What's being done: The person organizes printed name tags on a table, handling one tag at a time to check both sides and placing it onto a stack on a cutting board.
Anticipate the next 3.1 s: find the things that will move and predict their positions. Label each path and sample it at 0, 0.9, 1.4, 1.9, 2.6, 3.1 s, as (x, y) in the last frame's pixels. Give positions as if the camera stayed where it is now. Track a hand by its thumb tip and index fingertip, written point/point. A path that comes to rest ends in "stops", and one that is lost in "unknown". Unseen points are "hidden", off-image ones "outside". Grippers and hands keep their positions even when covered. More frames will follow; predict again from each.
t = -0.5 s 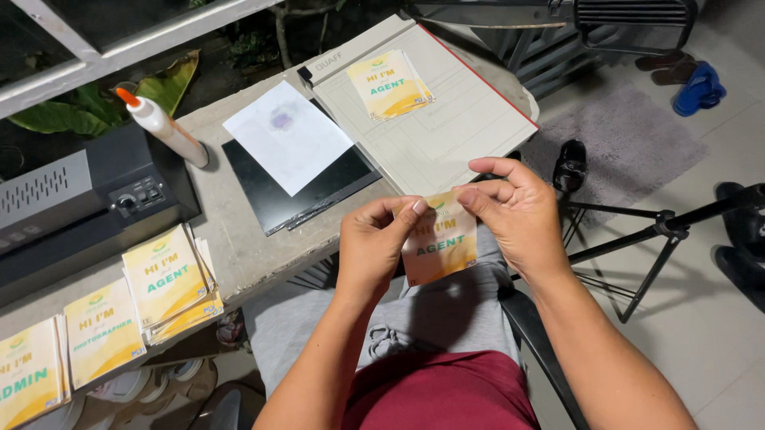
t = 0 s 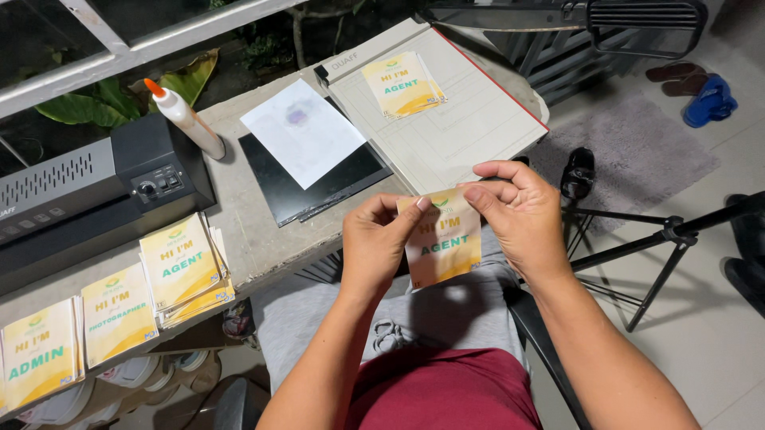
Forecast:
yellow and white AGENT name tag: (442, 238) (425, 209) (413, 169) (441, 155) (444, 144) (440, 153)
left hand: (433, 197)/(424, 198) (383, 187)/(382, 194) (371, 157)/(363, 159) (420, 163)/(404, 138) (443, 187)/(434, 160) (440, 192)/(434, 161)
right hand: (465, 186)/(476, 168) (460, 201)/(465, 161) (535, 147)/(531, 175) (469, 142)/(495, 104) (439, 173)/(428, 128) (467, 135)/(464, 106)

